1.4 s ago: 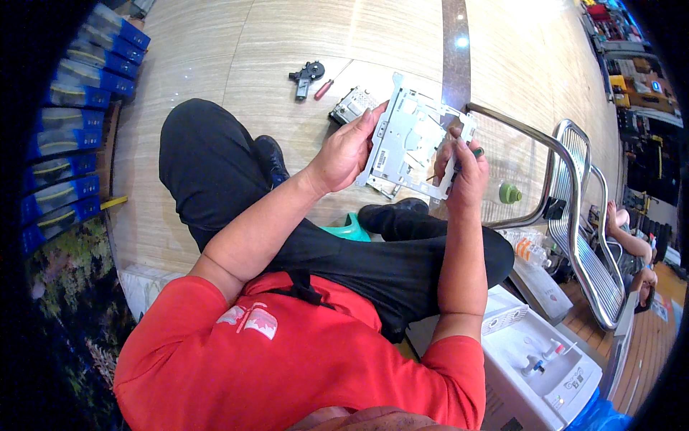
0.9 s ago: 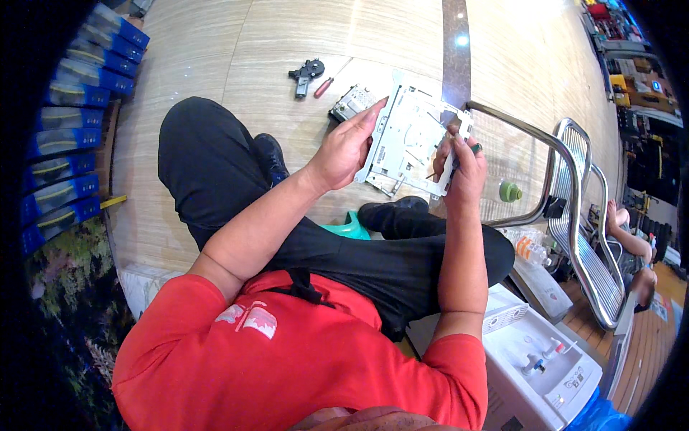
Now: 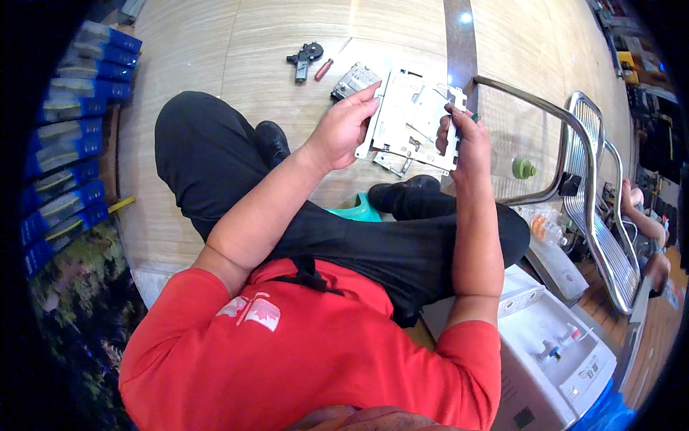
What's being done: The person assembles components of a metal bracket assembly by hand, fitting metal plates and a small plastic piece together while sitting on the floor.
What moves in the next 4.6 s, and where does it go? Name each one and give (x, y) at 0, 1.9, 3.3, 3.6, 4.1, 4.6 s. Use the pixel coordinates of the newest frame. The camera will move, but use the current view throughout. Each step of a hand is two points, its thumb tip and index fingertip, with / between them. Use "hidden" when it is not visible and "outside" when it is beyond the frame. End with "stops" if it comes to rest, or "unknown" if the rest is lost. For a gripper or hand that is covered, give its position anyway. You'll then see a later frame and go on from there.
silver metal bracket plate with cutouts: (413, 120) (410, 114) (372, 114) (373, 114) (375, 111) (383, 114)
green-handled screwdriver: (474, 119) (468, 120) (391, 185) (389, 184) (405, 181) (409, 181)
left hand: (376, 101)/(391, 87) (371, 103)/(378, 84) (314, 72)/(375, 70) (312, 73)/(361, 64) (313, 72)/(368, 72) (323, 76)/(381, 79)
right hand: (455, 110)/(447, 107) (450, 108)/(441, 106) (394, 169)/(380, 143) (391, 169)/(378, 144) (403, 167)/(393, 139) (408, 166)/(401, 138)

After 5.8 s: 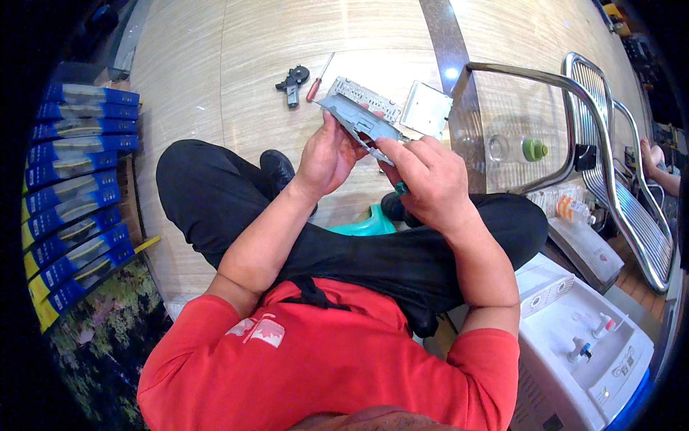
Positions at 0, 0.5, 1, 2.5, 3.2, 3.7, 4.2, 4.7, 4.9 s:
silver metal bracket plate with cutouts: (362, 125) (363, 125) (372, 122) (396, 123) stops
green-handled screwdriver: (401, 187) (406, 201) (425, 180) (461, 125) (453, 123) (451, 121) (447, 121) (446, 118) (454, 114)
left hand: (324, 109)/(350, 88) (365, 132)/(364, 95) (370, 133)/(375, 110) (343, 107)/(366, 101) (342, 107)/(364, 106) (343, 109)/(367, 106) (362, 124)/(370, 108) stops
right hand: (390, 169)/(382, 143) (395, 178)/(387, 152) (404, 160)/(403, 140) (435, 107)/(427, 105) (429, 109)/(422, 109) (429, 109)/(420, 113) (424, 110)/(418, 117) (426, 107)/(415, 113) (440, 97)/(423, 104)

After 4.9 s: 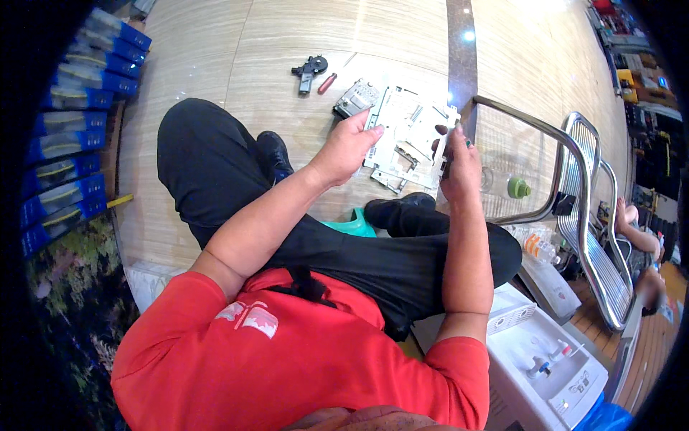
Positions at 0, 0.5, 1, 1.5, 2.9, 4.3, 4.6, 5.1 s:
silver metal bracket plate with cutouts: (411, 135) (408, 121) (362, 106) (380, 57) (364, 49) (367, 61) (367, 60) (379, 81)
green-handled screwdriver: (466, 143) (476, 148) (471, 146) hidden (423, 130) (415, 131) stops
left hand: (382, 127)/(395, 119) (375, 117)/(394, 114) (355, 113)/(398, 108) (333, 27)/(369, 37) (331, 43)/(343, 43) (340, 51)/(348, 55) (342, 55)/(349, 55) (339, 73)/(338, 70)
right hand: (459, 126)/(440, 127) (474, 126)/(457, 127) (463, 127)/(455, 128) (453, 137)/(456, 140) (423, 122)/(428, 128) (417, 122)/(423, 129) (415, 122)/(421, 128) (405, 120)/(411, 128)

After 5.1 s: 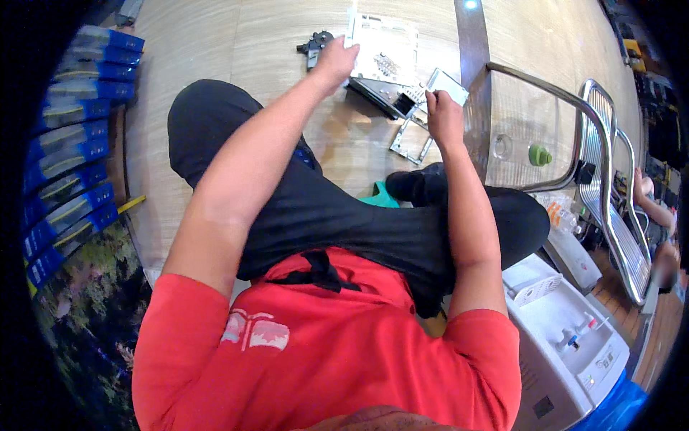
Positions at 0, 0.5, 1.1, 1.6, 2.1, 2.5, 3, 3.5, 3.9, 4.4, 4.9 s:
silver metal bracket plate with cutouts: (382, 48) (379, 82) (378, 79) (354, 15) (319, 18) outside outside outside outside (360, 2) (368, 3)
left hand: (338, 45)/(336, 42) (363, 74)/(364, 69) (357, 68)/(360, 63) outside outside outside outside outside outside outside (329, 0)/outside
right hand: (415, 85)/(422, 93) (420, 91)/(428, 97) (428, 95)/(430, 92) (429, 96)/(428, 88) (424, 94)/(424, 82) (429, 93)/(430, 84) (428, 93)/(432, 80) (428, 94)/(427, 80) (438, 90)/(436, 82) (412, 98)/(420, 104) (415, 99)/(420, 104)

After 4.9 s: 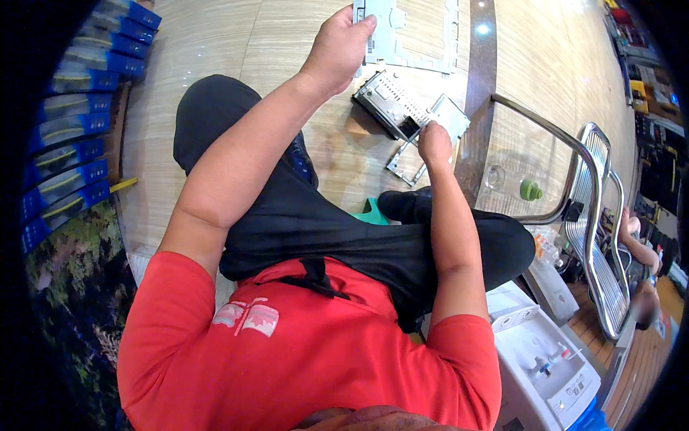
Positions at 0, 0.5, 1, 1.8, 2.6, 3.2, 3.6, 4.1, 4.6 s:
silver metal bracket plate with cutouts: (408, 31) (412, 33) (420, 46) (428, 131) (425, 149) (426, 155) stops
green-handled screwdriver: hidden hidden (457, 108) hidden hidden hidden hidden (505, 150) (463, 142)
left hand: (373, 19)/(386, 15) (378, 20)/(387, 26) (387, 38)/(392, 31) (415, 123)/(424, 97) (421, 133)/(428, 117) (424, 142)/(430, 132) (423, 143)/(430, 133) (419, 138)/(426, 129) (417, 141)/(429, 127)
right hand: (425, 127)/(428, 132) (426, 129)/(429, 131) (450, 117)/(451, 118) (427, 117)/(430, 114) (429, 124)/(439, 125) (426, 131)/(436, 134) (427, 131)/(439, 134) (503, 137)/(504, 118) (465, 139)/(469, 132)

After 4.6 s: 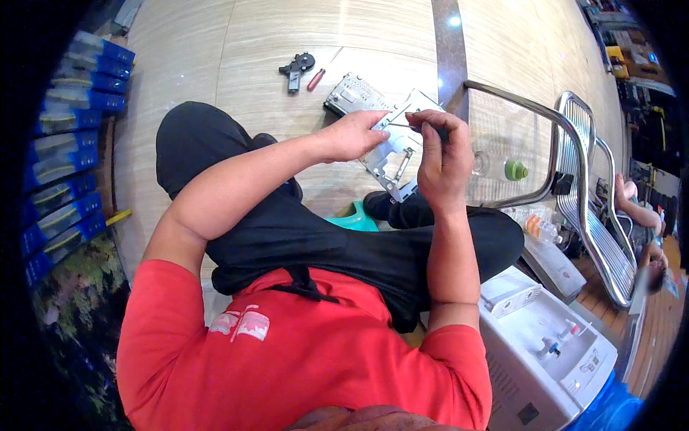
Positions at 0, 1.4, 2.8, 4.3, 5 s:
silver metal bracket plate with cutouts: (399, 148) (395, 141) (393, 135) stops
green-handled screwdriver: (422, 128) (401, 125) stops
left hand: (385, 137)/(396, 122) (382, 131)/(392, 111) (379, 128)/(383, 103) stops
right hand: (425, 125)/(426, 117) (405, 125)/(408, 118) (400, 128)/(404, 115) (406, 125)/(411, 118) (401, 129)/(407, 122)

